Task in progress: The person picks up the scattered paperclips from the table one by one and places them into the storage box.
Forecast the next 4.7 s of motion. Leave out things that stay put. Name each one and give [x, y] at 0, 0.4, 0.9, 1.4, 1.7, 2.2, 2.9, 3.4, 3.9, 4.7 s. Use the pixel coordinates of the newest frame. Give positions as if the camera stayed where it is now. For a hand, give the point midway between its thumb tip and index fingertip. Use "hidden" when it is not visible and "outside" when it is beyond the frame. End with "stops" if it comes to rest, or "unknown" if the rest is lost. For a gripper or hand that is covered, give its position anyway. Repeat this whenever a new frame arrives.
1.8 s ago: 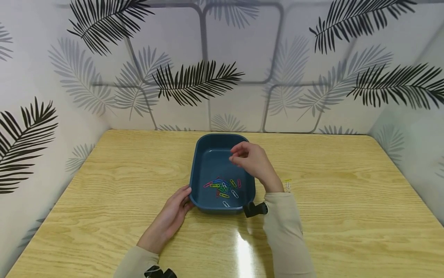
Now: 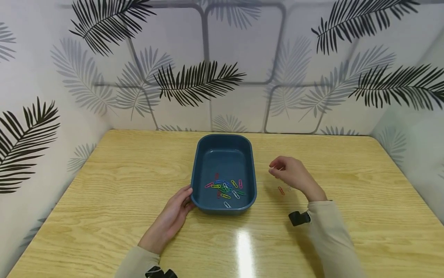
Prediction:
yellow paperclip: [289, 181] [289, 181] [289, 182] [288, 182] [289, 180] [290, 177] [275, 168] [263, 166] [252, 166] [235, 164]
right hand: [268, 166] [280, 170] [283, 176] [283, 179] [286, 176] [287, 172] [273, 166] [262, 163] [253, 164] [235, 160]

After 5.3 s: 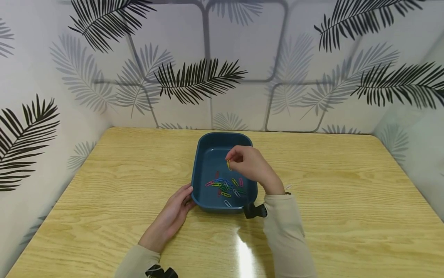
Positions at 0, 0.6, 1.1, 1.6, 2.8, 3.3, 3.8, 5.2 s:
yellow paperclip: [228, 164] [229, 164] [225, 190] stops
white paperclip: hidden hidden hidden hidden hidden hidden [287, 187] [265, 167]
right hand: [229, 161] [230, 161] [228, 163] [251, 166] [283, 183] [282, 184] [284, 183] [263, 166]

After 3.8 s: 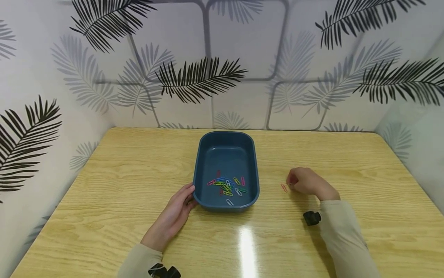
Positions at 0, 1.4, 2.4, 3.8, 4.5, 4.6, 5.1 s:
white paperclip: [289, 185] [267, 166] [248, 177] [246, 178] [239, 201] stops
right hand: [286, 181] [265, 164] [248, 173] [245, 176] [244, 176] [246, 174] [267, 163]

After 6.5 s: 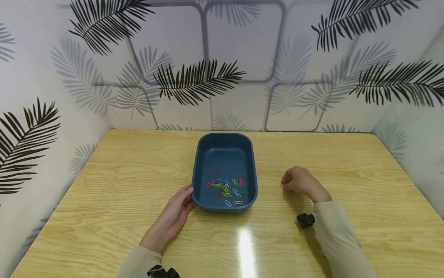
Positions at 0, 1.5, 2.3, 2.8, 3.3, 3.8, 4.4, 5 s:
red paperclip: [282, 186] [280, 185] [270, 173] [260, 175] [250, 179] [241, 184] [238, 203] [238, 203]
right hand: [278, 183] [277, 179] [268, 169] [258, 170] [249, 174] [242, 178] stops

